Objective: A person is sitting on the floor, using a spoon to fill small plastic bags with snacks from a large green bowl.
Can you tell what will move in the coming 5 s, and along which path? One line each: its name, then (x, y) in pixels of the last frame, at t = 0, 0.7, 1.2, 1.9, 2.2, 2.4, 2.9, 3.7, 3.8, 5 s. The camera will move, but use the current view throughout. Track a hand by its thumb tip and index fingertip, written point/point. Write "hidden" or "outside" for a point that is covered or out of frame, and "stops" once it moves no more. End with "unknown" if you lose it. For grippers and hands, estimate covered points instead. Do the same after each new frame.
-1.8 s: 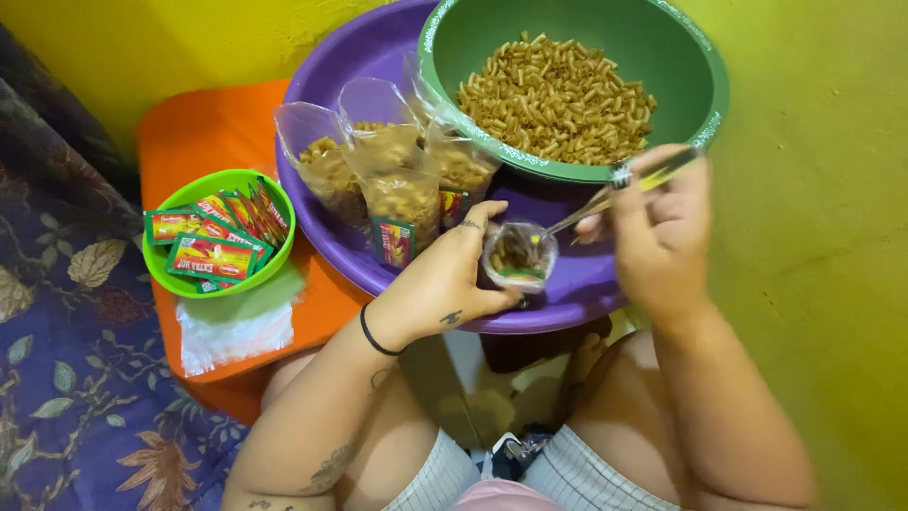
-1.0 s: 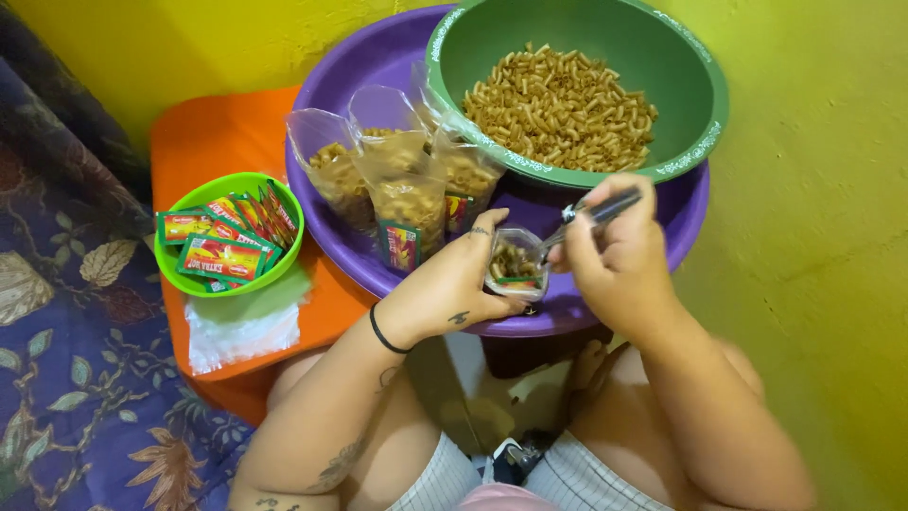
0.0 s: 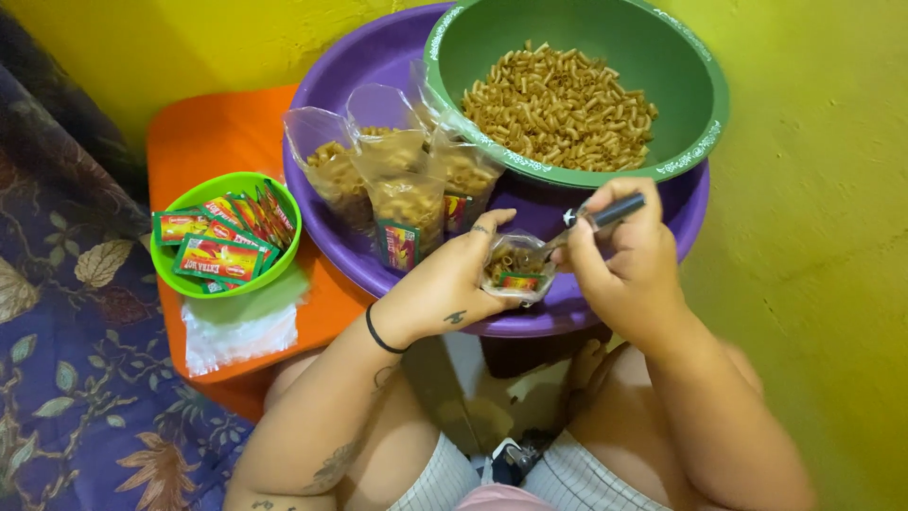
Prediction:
metal spoon: (572, 230) (576, 232) (554, 235) (597, 234) (604, 218) (594, 223) (591, 237) (579, 240) (598, 241) (571, 245)
small clear snack bag with rolled rim: (518, 270) (519, 269) (520, 258) (531, 254) (527, 255) (522, 257) (512, 261) (515, 264) (514, 264) (512, 254)
left hand: (520, 303)/(515, 213) (507, 290)/(517, 207) (496, 282)/(506, 189) (528, 298)/(498, 209) (496, 278)/(506, 215) (521, 307)/(505, 216) (504, 288)/(502, 196) (506, 305)/(495, 203) (499, 294)/(500, 205) (507, 289)/(505, 206)
right hand: (581, 221)/(597, 206) (562, 236)/(556, 232) (552, 239)/(554, 242) (599, 231)/(626, 215) (616, 214)/(639, 194) (605, 222)/(624, 200) (579, 239)/(609, 231) (560, 253)/(591, 235) (588, 250)/(628, 234) (561, 245)/(591, 252)

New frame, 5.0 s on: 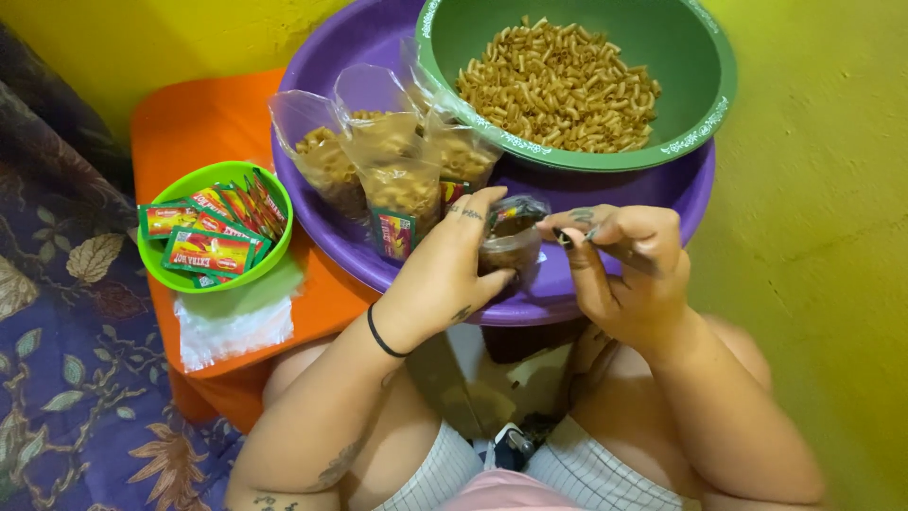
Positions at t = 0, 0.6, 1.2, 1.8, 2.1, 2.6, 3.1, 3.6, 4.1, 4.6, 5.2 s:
metal spoon: (575, 229) (563, 241) (566, 265) (608, 218) (571, 246) (560, 242) (550, 258) (581, 231) (571, 244) (583, 230) (622, 203)
small clear snack bag with rolled rim: (512, 238) (517, 252) (517, 249) (522, 251) (520, 252) (521, 254) (512, 254) (526, 251) (515, 260) (520, 260) (527, 251)
left hand: (507, 276)/(504, 188) (512, 277)/(508, 192) (516, 271)/(516, 196) (493, 271)/(516, 197) (492, 279)/(520, 203) (506, 295)/(517, 204) (504, 294)/(519, 200) (535, 288)/(522, 216) (496, 238)/(505, 228) (488, 240)/(497, 228) (535, 281)/(518, 239)
right hand: (564, 229)/(595, 236) (553, 239)/(567, 243) (539, 243)/(562, 265) (600, 215)/(620, 212) (563, 258)/(579, 239) (559, 254)/(569, 228) (532, 260)/(543, 253) (581, 241)/(583, 209) (558, 258)/(559, 244) (578, 240)/(607, 220) (612, 204)/(651, 193)

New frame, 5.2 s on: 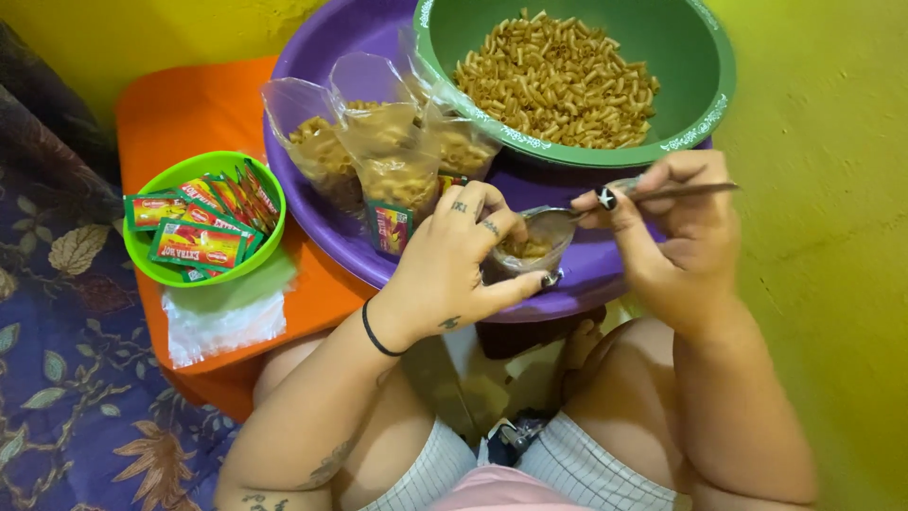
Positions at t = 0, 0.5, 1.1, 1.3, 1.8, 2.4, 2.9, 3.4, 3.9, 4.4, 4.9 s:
metal spoon: (624, 200) (640, 103) (608, 132) (627, 124) (653, 122) (612, 132) (629, 125) (654, 123) (617, 95) (635, 107) (669, 103)
left hand: (536, 279)/(518, 236) (520, 295)/(507, 190) (532, 285)/(521, 234) (527, 279)/(530, 259) (524, 284)/(502, 189) (499, 272)/(498, 188) (509, 277)/(505, 197) (526, 285)/(521, 250) (508, 291)/(499, 181) stops
right hand: (614, 202)/(654, 190) (647, 94)/(671, 89) (617, 132)/(632, 127) (638, 110)/(662, 95) (673, 103)/(703, 82) (622, 131)/(628, 127) (625, 114)/(649, 106) (671, 103)/(695, 90) (626, 92)/(628, 84) (649, 89)/(660, 72) (690, 78)/(712, 59)

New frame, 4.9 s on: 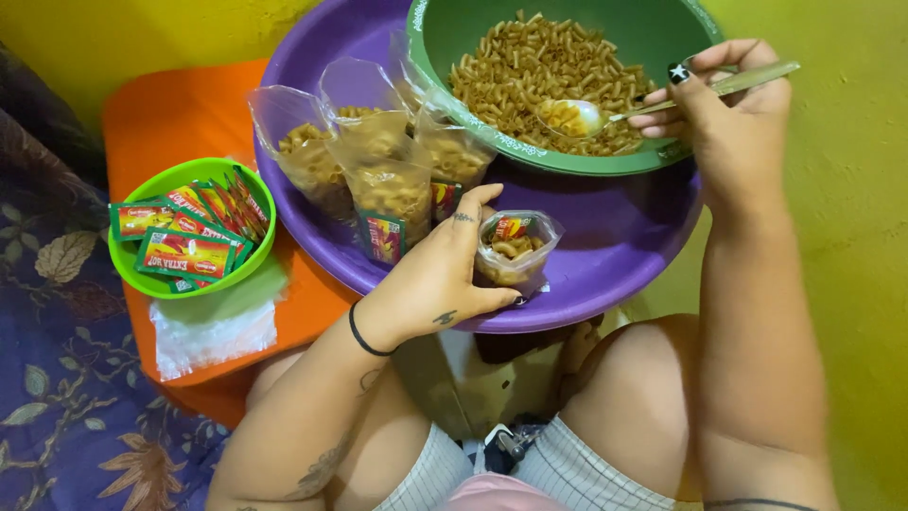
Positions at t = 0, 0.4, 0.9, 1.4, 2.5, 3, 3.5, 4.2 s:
metal spoon: (664, 104) (645, 159) (584, 228) (536, 293) (549, 291) (551, 279) (560, 223) (550, 276)
left hand: (508, 299)/(494, 185) (507, 291)/(494, 185) (505, 288)/(499, 185) (495, 291)/(496, 187) (506, 293)/(498, 191) (497, 295)/(500, 195) (493, 281)/(496, 189) (512, 295)/(493, 189)
right hand: (685, 78)/(707, 58) (659, 137)/(676, 111) (605, 246)/(594, 229) (547, 308)/(533, 300) (561, 312)/(544, 300) (568, 283)/(559, 281) (568, 234)/(568, 221) (560, 286)/(558, 278)

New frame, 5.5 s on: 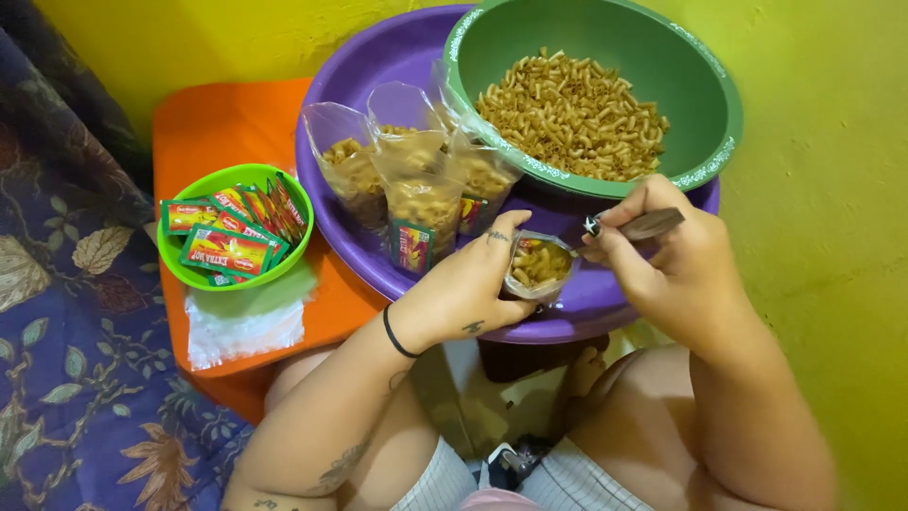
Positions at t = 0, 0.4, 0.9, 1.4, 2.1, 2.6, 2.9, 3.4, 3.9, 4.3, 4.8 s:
metal spoon: (596, 238) (559, 284) (573, 243) (592, 253) (571, 300) (581, 281) (562, 261) (583, 267) (568, 264) (592, 269) (563, 259)
left hand: (532, 304)/(521, 214) (525, 314)/(518, 209) (522, 308)/(525, 214) (536, 298)/(527, 213) (528, 312)/(521, 215) (523, 308)/(521, 215) (531, 303)/(529, 219) (531, 301)/(529, 216) (522, 313)/(529, 218) (533, 298)/(526, 213) (526, 299)/(534, 244)
right hand: (608, 239)/(614, 231) (573, 292)/(570, 291) (583, 254)/(585, 239) (607, 264)/(606, 256) (582, 310)/(575, 297) (593, 285)/(588, 285) (574, 285)/(567, 276) (599, 278)/(600, 269) (591, 288)/(582, 271) (601, 276)/(605, 278) (584, 284)/(576, 276)

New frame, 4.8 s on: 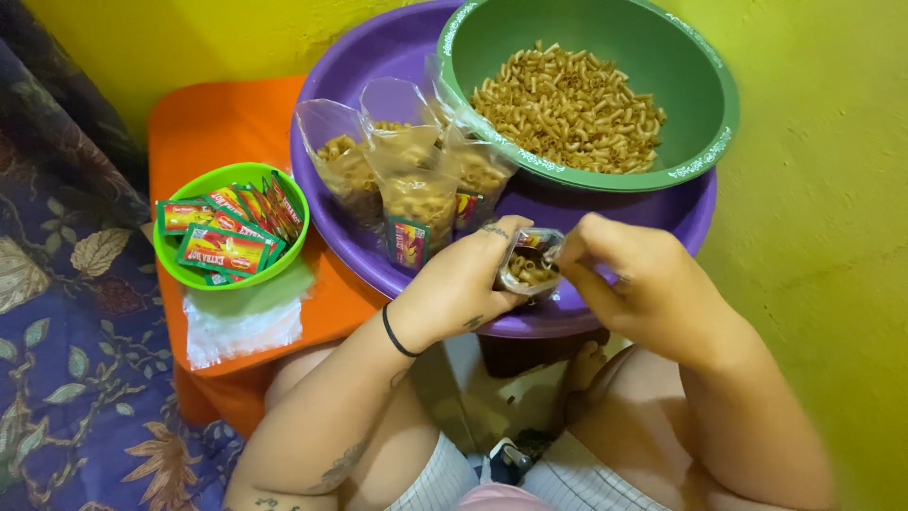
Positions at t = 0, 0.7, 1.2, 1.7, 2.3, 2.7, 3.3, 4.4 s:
metal spoon: (560, 253) (582, 266) (587, 239) (594, 271) (593, 239) (657, 216) (612, 156) (678, 143)
left hand: (524, 294)/(532, 239) (522, 302)/(521, 211) (523, 303)/(524, 211) (522, 310)/(517, 204) (525, 302)/(526, 211) (529, 315)/(514, 204) (527, 305)/(535, 259) (525, 304)/(515, 205)
right hand: (581, 278)/(573, 270) (599, 279)/(593, 269) (592, 253)/(592, 233) (603, 276)/(604, 280) (598, 253)/(602, 236) (663, 222)/(691, 202) (622, 155)/(629, 146) (695, 124)/(719, 122)

